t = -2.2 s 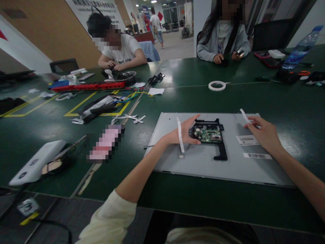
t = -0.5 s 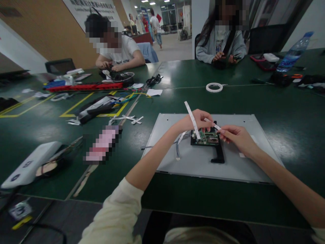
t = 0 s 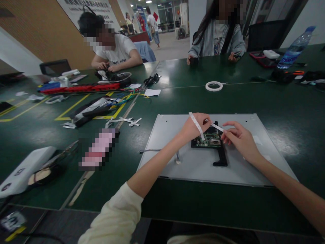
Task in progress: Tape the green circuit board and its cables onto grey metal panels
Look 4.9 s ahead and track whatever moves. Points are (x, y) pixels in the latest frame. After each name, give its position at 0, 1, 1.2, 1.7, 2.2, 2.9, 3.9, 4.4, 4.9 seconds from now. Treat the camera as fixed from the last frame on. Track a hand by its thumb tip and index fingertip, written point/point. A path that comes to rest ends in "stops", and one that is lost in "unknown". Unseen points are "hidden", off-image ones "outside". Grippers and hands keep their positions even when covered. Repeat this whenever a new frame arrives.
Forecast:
white tape strip: (218, 127) (223, 138) (225, 150) (223, 152) (223, 152) (223, 154) stops
white tape strip: (197, 125) (211, 131) (213, 146) (201, 158) (206, 165) (199, 161) stops
left hand: (210, 122)/(210, 125) (215, 134)/(210, 138) (218, 149)/(213, 151) (215, 152)/(211, 156) (216, 153)/(210, 155) (214, 152)/(210, 157) (215, 155)/(208, 152) (212, 154)/(208, 152) (210, 156)/(208, 154)
right hand: (224, 132)/(222, 127) (229, 140)/(231, 143) (230, 150)/(232, 153) (230, 153)/(232, 155) (229, 152)/(233, 158) (234, 155)/(238, 160) (229, 156)/(239, 160) (235, 158)/(242, 157) (218, 162)/(216, 161)

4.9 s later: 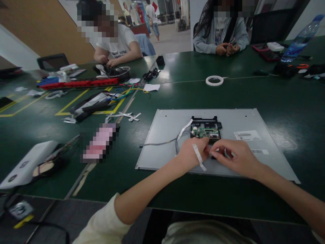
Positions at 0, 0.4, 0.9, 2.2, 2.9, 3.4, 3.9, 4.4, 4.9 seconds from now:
white tape strip: (199, 156) (199, 156) (212, 160) (209, 136) (218, 127) (220, 121) stops
left hand: (207, 150)/(205, 148) (207, 150)/(205, 148) (209, 152)/(206, 148) (197, 123)/(201, 132) (205, 118)/(208, 116) (210, 111)/(212, 111) (208, 113)/(209, 115) (209, 114)/(209, 115) (206, 114)/(208, 110)
right hand: (214, 155)/(212, 154) (208, 164)/(204, 156) (207, 164)/(205, 164) (216, 144)/(214, 147) (229, 132)/(223, 126) (227, 129)/(225, 127) (226, 130)/(221, 129) (225, 130)/(221, 130) (228, 133)/(224, 135)

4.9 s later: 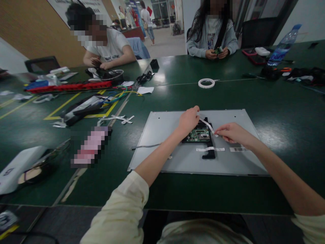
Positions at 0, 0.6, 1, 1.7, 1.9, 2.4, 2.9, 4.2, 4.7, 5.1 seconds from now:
white tape strip: (175, 131) (175, 131) (173, 134) (164, 134) (171, 135) (174, 132) (177, 130) (174, 130) stops
left hand: (198, 116)/(200, 112) (177, 95)/(177, 95) (184, 126)/(184, 124) (164, 118)/(163, 117) (169, 120)/(168, 120) (172, 120)/(172, 119) (180, 131)/(179, 132) (176, 125)/(175, 127) (174, 127)/(174, 128) (174, 127)/(174, 128)
right hand: (217, 134)/(214, 135) (221, 128)/(218, 128) (201, 156)/(190, 145) (202, 152)/(192, 141) (189, 148)/(184, 131) (178, 143)/(177, 133) (180, 139)/(182, 129) (180, 143)/(175, 141) stops

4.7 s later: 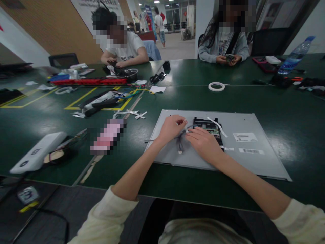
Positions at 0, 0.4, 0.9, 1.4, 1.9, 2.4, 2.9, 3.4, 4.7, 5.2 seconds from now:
green circuit board in black bracket with cables: (208, 129) (208, 129) (208, 129) (208, 129) (208, 129) (208, 128) (210, 128) (210, 128) (289, 128) (305, 127)
grey metal panel: (212, 140) (212, 140) (212, 140) (212, 140) (212, 140) (215, 139) (218, 138) (218, 138) (288, 136) (295, 130)
white tape strip: (226, 148) (226, 148) (226, 148) (226, 148) (226, 148) (221, 143) (223, 142) (222, 143) (281, 142) (292, 144)
white tape strip: (218, 125) (218, 125) (218, 125) (218, 125) (218, 125) (219, 122) (221, 121) (221, 121) (299, 123) hidden
white tape strip: (186, 128) (186, 127) (186, 128) (186, 128) (187, 129) (188, 124) (191, 123) (190, 122) (271, 111) (287, 115)
left hand: (186, 122)/(186, 124) (186, 123)/(186, 124) (186, 123)/(187, 125) (183, 122)/(183, 117) (180, 119)/(180, 114) (177, 116)/(176, 113) (179, 119)/(178, 117) (178, 119)/(177, 117) (177, 119)/(177, 116) (179, 121)/(179, 118)
right hand: (190, 141)/(185, 138) (191, 140)/(186, 138) (191, 140)/(186, 139) (186, 147)/(184, 137) (179, 166)/(173, 149) (181, 159)/(176, 144) (182, 156)/(181, 139) (184, 157)/(178, 143) (242, 117)/(246, 113) (262, 120)/(269, 121)

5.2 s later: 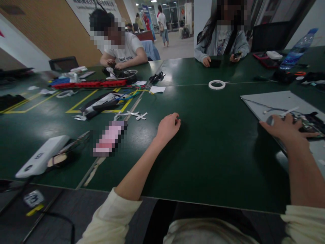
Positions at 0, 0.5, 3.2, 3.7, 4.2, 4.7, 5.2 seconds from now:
green circuit board in black bracket with cables: (310, 123) (313, 121) hidden hidden (292, 89) (232, 111) (214, 123)
white tape strip: (296, 141) (308, 142) hidden hidden (292, 105) (247, 125) (226, 139)
white tape strip: (290, 111) (294, 108) hidden hidden (271, 77) (208, 108) (190, 121)
left hand: (179, 120)/(180, 118) (180, 121)/(180, 118) (181, 122)/(181, 122) (182, 123)/(182, 125) (182, 123)/(182, 124) (181, 116)/(182, 118) (190, 121)/(196, 124)
right hand: (264, 118)/(271, 118) (267, 114)/(277, 113) unknown

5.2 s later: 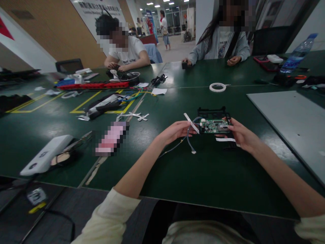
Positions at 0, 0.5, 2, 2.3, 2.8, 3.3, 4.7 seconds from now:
green circuit board in black bracket with cables: (214, 125) (206, 130) (197, 133) stops
white tape strip: (226, 140) (216, 147) (208, 146) stops
white tape strip: hidden hidden (223, 124) (205, 126) (202, 132) (199, 132) (178, 140)
white tape strip: (191, 123) (184, 126) (180, 131) hidden hidden hidden hidden
left hand: (191, 123)/(197, 125) (193, 129)/(194, 127) (181, 119)/(180, 116) (193, 125)/(196, 119) (197, 132)/(198, 130) (196, 127)/(196, 126) (198, 141)/(196, 120)
right hand: (227, 127)/(223, 119) (218, 135)/(214, 126) (222, 131)/(222, 132) (208, 137)/(209, 138) (205, 140)/(211, 138) (205, 138)/(203, 139) (261, 115)/(270, 109)

